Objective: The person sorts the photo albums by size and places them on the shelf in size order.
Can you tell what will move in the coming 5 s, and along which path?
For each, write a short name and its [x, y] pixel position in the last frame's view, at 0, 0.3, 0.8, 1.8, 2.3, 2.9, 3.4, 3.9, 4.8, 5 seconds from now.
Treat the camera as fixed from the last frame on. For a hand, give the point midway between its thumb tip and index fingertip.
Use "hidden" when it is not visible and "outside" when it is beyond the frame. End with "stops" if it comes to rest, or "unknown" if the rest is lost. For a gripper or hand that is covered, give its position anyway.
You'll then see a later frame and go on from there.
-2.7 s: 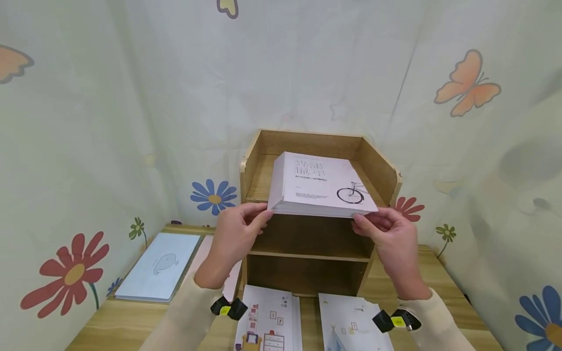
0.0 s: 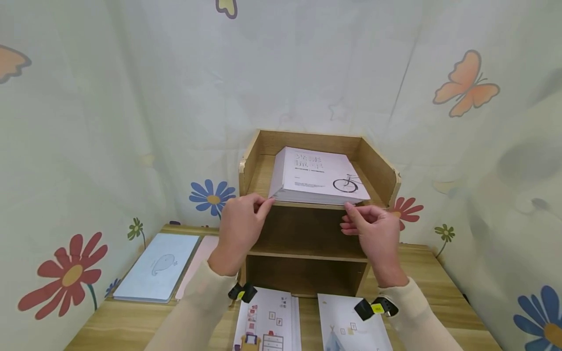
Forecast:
stack of pink elephant albums: [200, 257] [200, 257] [200, 257] [200, 257] [200, 257] [200, 257] [200, 257] [200, 257] [217, 264] [218, 264]
left hand: [266, 203] [265, 206] [260, 223] [239, 257] [227, 267] [210, 272] [198, 272] [196, 271] stops
right hand: [339, 206] [332, 209] [318, 219] [276, 258] [262, 272] [247, 274] [235, 273] [220, 280] [212, 278] [214, 277]

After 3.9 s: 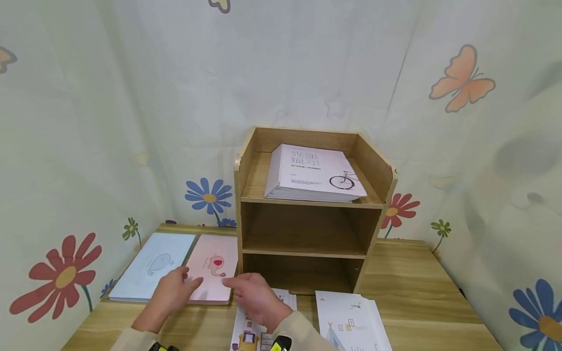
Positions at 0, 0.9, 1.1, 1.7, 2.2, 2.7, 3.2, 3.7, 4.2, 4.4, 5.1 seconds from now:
left hand: [193, 271] [189, 270] [189, 271] [187, 272] [187, 271] [182, 269] stops

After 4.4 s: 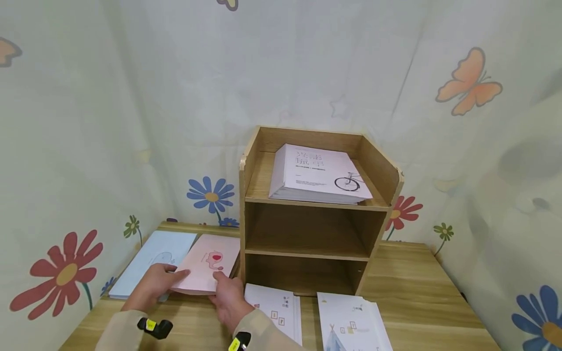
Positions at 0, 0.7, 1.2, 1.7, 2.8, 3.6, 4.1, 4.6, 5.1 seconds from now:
stack of pink elephant albums: [207, 263] [206, 262] [205, 265] [203, 265] [199, 268] [200, 274] [201, 277] [202, 281] [198, 286]
left hand: [181, 268] [183, 267] [180, 268] [179, 268] [173, 275] [173, 282] [175, 286] [174, 290] [167, 296]
right hand: [215, 271] [219, 271] [217, 271] [218, 272] [218, 273] [221, 277] [224, 281] [224, 284] [223, 291]

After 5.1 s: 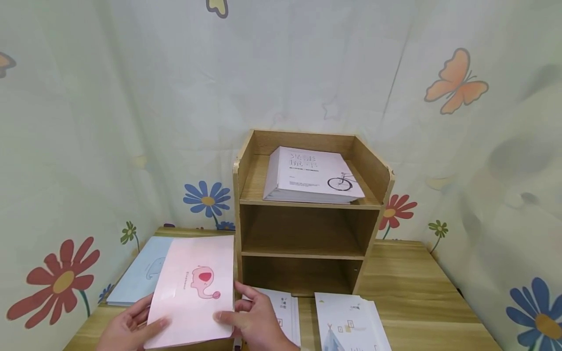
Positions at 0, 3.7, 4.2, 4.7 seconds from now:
stack of pink elephant albums: [195, 290] [211, 294] [223, 293] [237, 290]
right hand: [220, 293] [245, 306] [257, 303] [269, 299]

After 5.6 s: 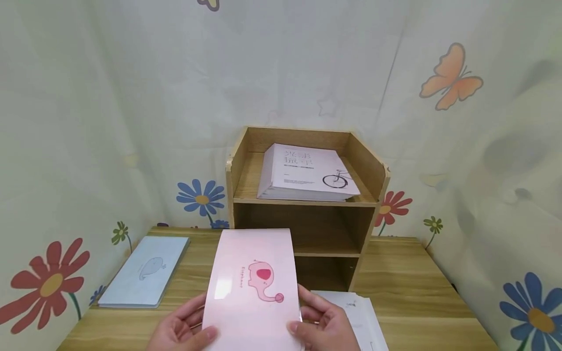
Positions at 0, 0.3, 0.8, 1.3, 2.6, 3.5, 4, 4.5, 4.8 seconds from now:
stack of pink elephant albums: [253, 289] [262, 288] [269, 287] [272, 280] [265, 268] [267, 261] [267, 255] [268, 248] [269, 244]
left hand: [213, 302] [221, 302] [231, 299] [234, 291] [231, 279] [236, 278] [235, 275] [236, 270] [237, 268]
right hand: [285, 297] [293, 297] [301, 295] [301, 288] [293, 279] [285, 281] [285, 275] stops

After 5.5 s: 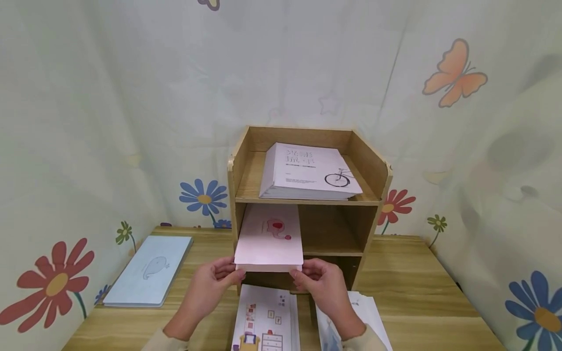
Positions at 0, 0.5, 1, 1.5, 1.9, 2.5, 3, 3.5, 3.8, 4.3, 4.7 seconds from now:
left hand: [239, 261] [240, 257] [241, 254] [241, 253] [239, 254] [239, 254] [239, 256] [225, 262] [216, 267] [190, 274] [165, 278]
right hand: [287, 267] [287, 261] [287, 257] [287, 256] [287, 255] [286, 255] [277, 256] [252, 271] [238, 278] [224, 282] [214, 279]

